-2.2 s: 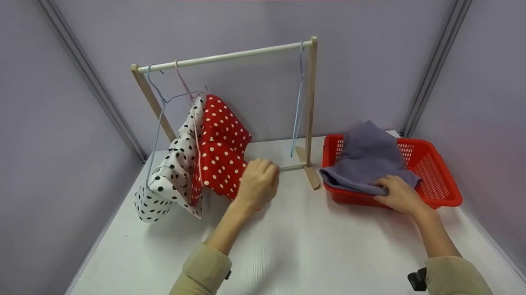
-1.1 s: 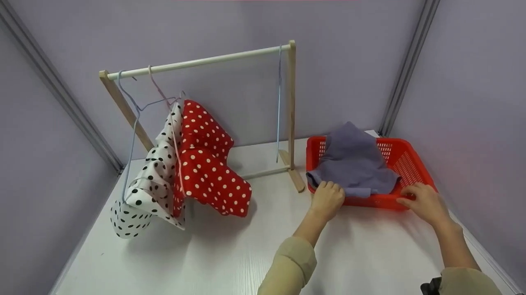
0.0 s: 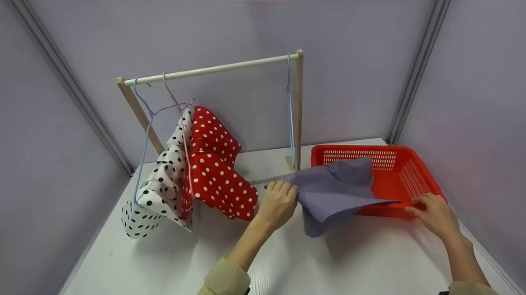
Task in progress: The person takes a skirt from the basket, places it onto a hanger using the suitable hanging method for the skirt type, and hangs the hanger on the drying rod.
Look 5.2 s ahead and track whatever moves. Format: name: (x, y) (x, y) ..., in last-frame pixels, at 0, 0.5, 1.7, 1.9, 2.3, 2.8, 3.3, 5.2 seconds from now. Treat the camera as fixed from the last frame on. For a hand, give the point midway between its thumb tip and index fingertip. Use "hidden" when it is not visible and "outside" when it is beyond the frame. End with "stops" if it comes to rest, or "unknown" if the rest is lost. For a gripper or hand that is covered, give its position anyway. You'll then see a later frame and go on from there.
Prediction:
purple skirt: (335, 193) (312, 202) (285, 210) (285, 211) (284, 220) (283, 210) (284, 190) (272, 256)
left hand: (293, 191) (246, 192) (250, 184) (258, 185) (260, 190) (226, 219) (188, 195) (209, 268)
right hand: (408, 207) (409, 207) (347, 180) (306, 190) (281, 194) (304, 156) (334, 131) (326, 242)

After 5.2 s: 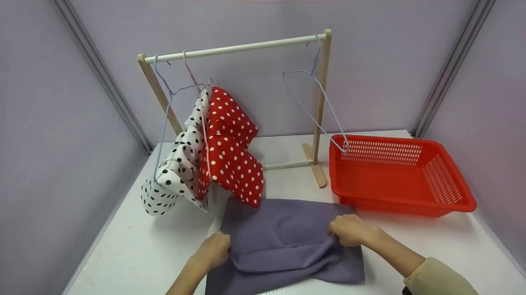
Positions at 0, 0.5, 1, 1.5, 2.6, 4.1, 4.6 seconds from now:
purple skirt: (284, 244) (283, 242) (273, 237) (254, 230) stops
light blue wire hanger: (317, 102) (317, 102) (317, 102) (317, 102) (305, 103) (331, 190) (348, 209)
left hand: (221, 249) (220, 240) (208, 239) unknown
right hand: (340, 236) (341, 232) (325, 224) (305, 208) (291, 118) (326, 171) (339, 183)

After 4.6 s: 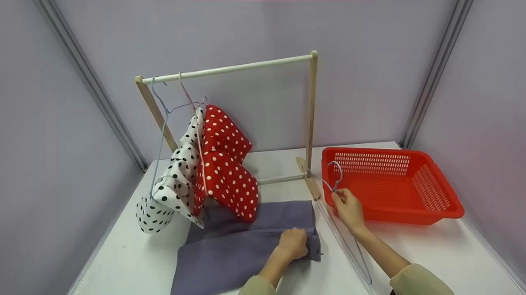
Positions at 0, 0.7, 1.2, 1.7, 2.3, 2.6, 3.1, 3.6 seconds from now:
purple skirt: (247, 244) (238, 244) (251, 243) (262, 247) (261, 246) (263, 246) (278, 241) (277, 201)
light blue wire hanger: (341, 220) (334, 231) (323, 233) (314, 238) (294, 235) (273, 237) (265, 225) (266, 152)
left hand: (299, 245) (278, 215) (307, 232) (303, 263) (304, 249) (279, 245) (267, 232) (271, 158)
right hand: (332, 194) (333, 207) (324, 201) (315, 213) (292, 222) (307, 252) (317, 253) (355, 208)

